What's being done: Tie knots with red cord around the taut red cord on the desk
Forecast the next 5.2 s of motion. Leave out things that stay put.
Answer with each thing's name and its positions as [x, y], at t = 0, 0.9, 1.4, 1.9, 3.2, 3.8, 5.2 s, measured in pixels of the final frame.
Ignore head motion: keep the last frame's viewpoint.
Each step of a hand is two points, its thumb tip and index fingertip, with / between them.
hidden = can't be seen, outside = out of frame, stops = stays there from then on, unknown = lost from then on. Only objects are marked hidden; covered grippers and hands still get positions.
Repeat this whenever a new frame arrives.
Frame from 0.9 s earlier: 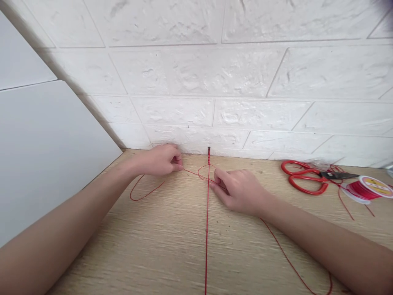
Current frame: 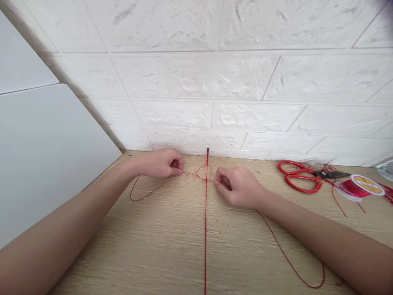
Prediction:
loose red knotting cord: [203, 179] [206, 172] [206, 168] stops
left hand: [183, 174]/[181, 173] [199, 173]/[195, 172] [193, 167]/[191, 170] [195, 166]/[199, 162] [205, 168]/[200, 172] [204, 168]/[199, 175] [205, 169]/[204, 166]
right hand: [217, 184]/[219, 184] [217, 174]/[216, 175] [224, 172]/[224, 174] [220, 171]/[217, 165] [210, 168]/[215, 172] [213, 168]/[216, 173] [212, 170]/[211, 168]

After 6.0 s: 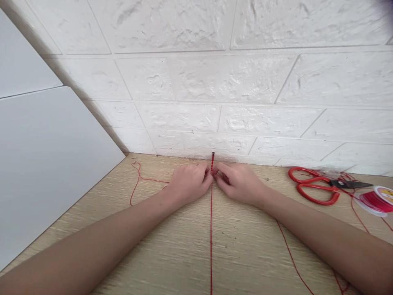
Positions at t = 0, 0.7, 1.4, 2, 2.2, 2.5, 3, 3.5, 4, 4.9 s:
loose red knotting cord: [212, 171] [214, 167] [213, 169] [213, 169] [213, 168] [214, 169] [216, 173] [219, 181] [221, 174] [219, 173]
left hand: [209, 172]/[204, 175] [207, 175]/[202, 178] [209, 174]/[203, 180] [213, 177]/[208, 182] [213, 176]/[208, 183] [207, 174]/[212, 171] [211, 181]/[213, 182] [217, 182]/[214, 182] [214, 173]/[202, 184] [208, 164]/[194, 171]
right hand: [218, 177]/[219, 179] [224, 169]/[218, 156] [218, 180]/[206, 170] [217, 180]/[215, 183] [217, 180]/[218, 185] [216, 182]/[218, 186] [216, 179]/[225, 186] [214, 189]/[225, 192] [250, 176]/[236, 187] [267, 142]/[234, 166]

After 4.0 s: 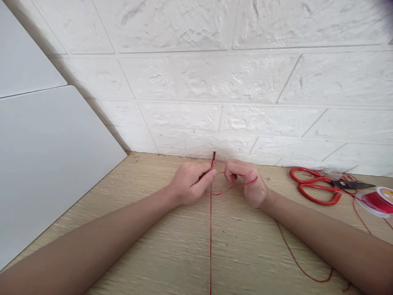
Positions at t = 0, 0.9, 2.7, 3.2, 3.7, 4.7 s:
loose red knotting cord: [222, 173] [220, 172] [213, 168] stops
left hand: [215, 172]/[203, 183] [209, 163]/[195, 170] [210, 160]/[196, 170] [210, 160]/[195, 170] [211, 161]/[201, 165] [212, 163]/[202, 167]
right hand: [252, 175]/[237, 186] [268, 141]/[235, 165] unknown

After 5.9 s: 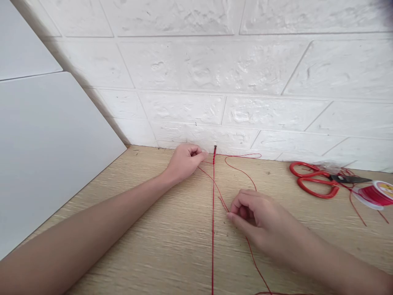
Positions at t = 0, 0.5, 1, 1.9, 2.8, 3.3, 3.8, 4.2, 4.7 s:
left hand: [208, 153]/[197, 162] [207, 154]/[197, 163] [209, 157]/[203, 164] [214, 170]/[211, 171] [212, 160]/[207, 163] [204, 142]/[200, 147] [202, 146]/[198, 149] [195, 141]/[192, 144] [196, 145]/[198, 143]
right hand: [232, 214]/[237, 222] [232, 226]/[223, 224] [224, 217]/[214, 197] [215, 208]/[208, 184] [215, 207]/[210, 184] [216, 207]/[210, 185] [215, 208]/[210, 185] [215, 208]/[210, 182] [215, 207]/[210, 181]

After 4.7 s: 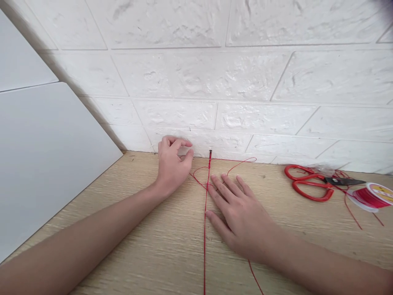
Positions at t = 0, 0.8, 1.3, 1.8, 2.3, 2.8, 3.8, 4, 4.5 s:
left hand: [192, 150]/[193, 148] [193, 173]/[189, 176] [178, 159]/[178, 164] [187, 174]/[186, 175] [173, 160]/[170, 165] [190, 171]/[188, 171] [187, 169]/[183, 171] [184, 165]/[180, 168] [178, 158]/[174, 162]

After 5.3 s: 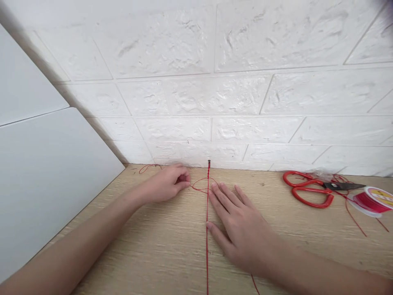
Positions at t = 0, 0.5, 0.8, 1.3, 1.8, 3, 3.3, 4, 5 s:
left hand: [190, 182]/[187, 184] [185, 177]/[184, 181] [188, 176]/[183, 180] [195, 185]/[197, 184] [200, 196]/[202, 191] [200, 191]/[205, 183] [200, 188]/[198, 186] [206, 183]/[207, 184] [204, 181]/[201, 185]
right hand: [212, 225]/[208, 192] [212, 227]/[209, 194] [212, 225]/[213, 196] [217, 212]/[217, 186] [215, 215]/[219, 186] [217, 208]/[215, 181] [217, 206]/[219, 180] [213, 182]/[209, 180] [215, 181]/[216, 186]

